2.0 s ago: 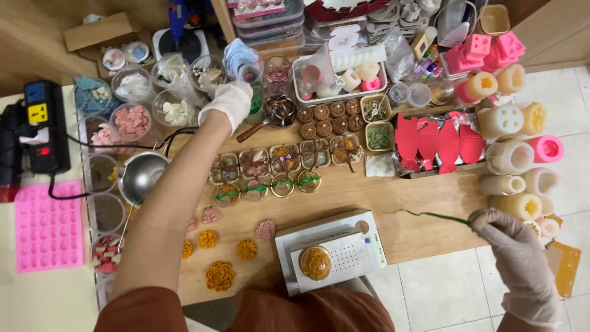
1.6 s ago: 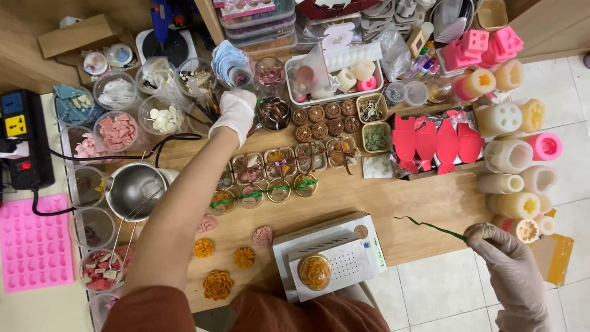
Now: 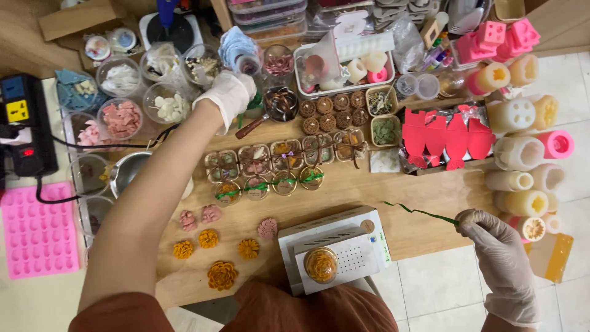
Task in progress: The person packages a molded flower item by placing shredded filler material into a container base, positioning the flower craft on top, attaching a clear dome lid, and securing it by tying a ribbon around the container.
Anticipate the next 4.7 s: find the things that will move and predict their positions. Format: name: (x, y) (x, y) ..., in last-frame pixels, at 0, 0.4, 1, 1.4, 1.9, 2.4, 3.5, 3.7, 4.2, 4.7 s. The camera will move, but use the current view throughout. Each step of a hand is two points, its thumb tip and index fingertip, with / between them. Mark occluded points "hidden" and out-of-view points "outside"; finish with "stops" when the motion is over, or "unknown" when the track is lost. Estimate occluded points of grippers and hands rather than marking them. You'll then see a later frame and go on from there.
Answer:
green ribbon: (424, 213) (413, 214) (401, 209) (391, 190) (358, 228) (343, 269) (332, 272) (329, 265) (301, 278) (343, 287)
clear domed container with gold base and orange flower: (321, 265) (321, 265) (321, 265) (321, 265) (321, 265) (321, 265) (330, 281) (339, 283) (332, 318) outside
left hand: (240, 97)/(243, 94) (249, 105)/(247, 89) (253, 104)/(251, 104) (266, 95)/(261, 88) (315, 251)/(320, 240) (293, 304)/(293, 292) (292, 289)/(295, 286) (290, 283)/(293, 280) (289, 287)/(290, 282) (279, 324)/(282, 312)
right hand: (469, 226)/(463, 223) (453, 226)/(448, 225) (434, 219)/(431, 219) (424, 195)/(420, 197) (398, 211)/(397, 212) (395, 241)/(391, 242) (337, 298)/(318, 261) (346, 300)/(327, 256) (337, 312)/(315, 281) (382, 276)/(377, 247)

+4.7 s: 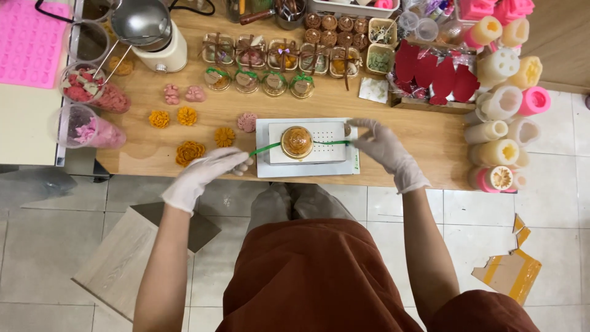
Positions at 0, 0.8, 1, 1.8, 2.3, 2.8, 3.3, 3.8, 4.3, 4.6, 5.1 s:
green ribbon: (309, 142) (316, 136) (313, 130) (306, 123) (303, 121) (304, 129) (299, 126) (299, 130) (294, 127) (298, 122) (302, 120)
left hand: (241, 156)/(246, 160) (263, 125)/(268, 122) (283, 123)/(288, 120) (303, 131)/(304, 122) (295, 123)/(298, 118) (299, 138)/(303, 132) (290, 145)/(298, 139) (294, 141)/(300, 132) (292, 130)/(291, 124) (292, 123)/(289, 119) (296, 117)/(291, 112)
right hand: (348, 141)/(349, 121) (336, 131)/(337, 128) (322, 126)/(322, 121) (310, 131)/(313, 122) (312, 117)/(311, 119) (314, 132)/(311, 130) (303, 126)/(299, 132) (307, 124)/(300, 120) (303, 127)/(301, 125) (305, 126)/(309, 123) (312, 123)/(311, 124)

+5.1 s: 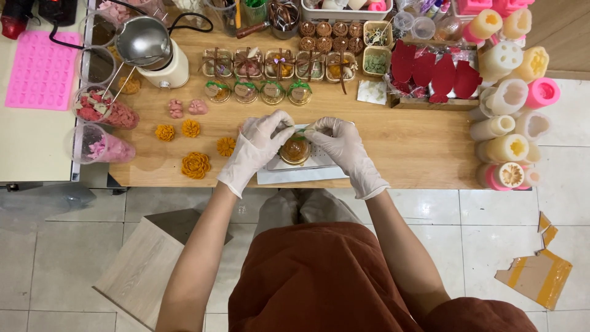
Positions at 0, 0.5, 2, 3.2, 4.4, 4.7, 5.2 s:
green ribbon: (299, 132) (298, 134) (295, 148) (292, 150) (289, 154) (287, 155) (293, 151)
clear domed container with gold base and orange flower: (294, 149) (294, 149) (294, 149) (294, 149) (288, 161) (287, 160) (291, 155)
left hand: (292, 129)/(287, 124) (290, 127)/(286, 121) (287, 153)/(288, 145) (287, 151)/(284, 147) (284, 174)/(278, 169) (278, 171)/(274, 168) (276, 154)/(274, 148)
right hand: (309, 133)/(308, 135) (308, 133)/(305, 133) (306, 141)/(299, 134) (295, 141)/(297, 137) (296, 139)/(297, 140) (301, 141)/(303, 143) (311, 149)/(316, 148)

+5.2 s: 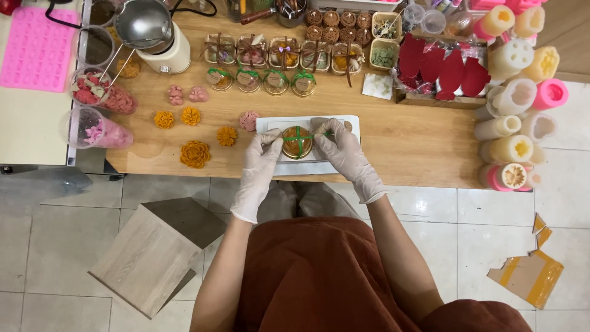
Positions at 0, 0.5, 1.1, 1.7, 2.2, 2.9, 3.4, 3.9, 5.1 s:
round brown paper tag: (348, 125) (348, 125) (348, 125) (348, 125) (348, 125) (348, 125) (348, 125) (349, 125) (299, 132)
left hand: (280, 141)/(278, 135) (286, 140)/(283, 137) (287, 139)/(283, 138) (286, 139)/(283, 139) (286, 140)/(283, 139) (286, 142)/(282, 142) (290, 137)/(290, 139) (294, 135)/(295, 136) (291, 143)/(286, 127)
right hand: (317, 137)/(321, 136) (314, 135)/(318, 132) (315, 132)/(317, 130) (309, 152)/(314, 147) (306, 156)/(312, 151) (324, 138)/(327, 141) (324, 139)/(325, 141) (347, 137)/(347, 133) (302, 128)/(303, 120)

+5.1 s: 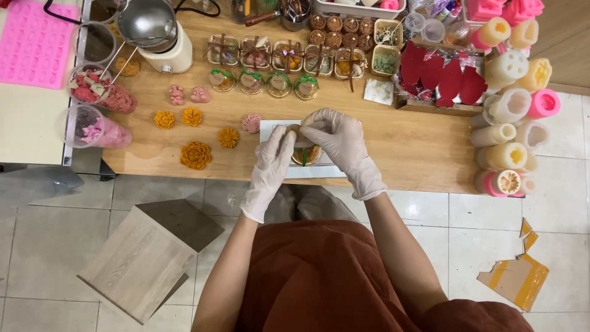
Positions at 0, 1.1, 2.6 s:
round brown paper tag: (301, 136) (293, 135) (289, 142)
left hand: (291, 147)/(287, 131) (282, 150)/(287, 131) (278, 161)/(282, 140)
right hand: (305, 133)/(306, 125) (304, 143)/(304, 137) (298, 144)/(299, 137)

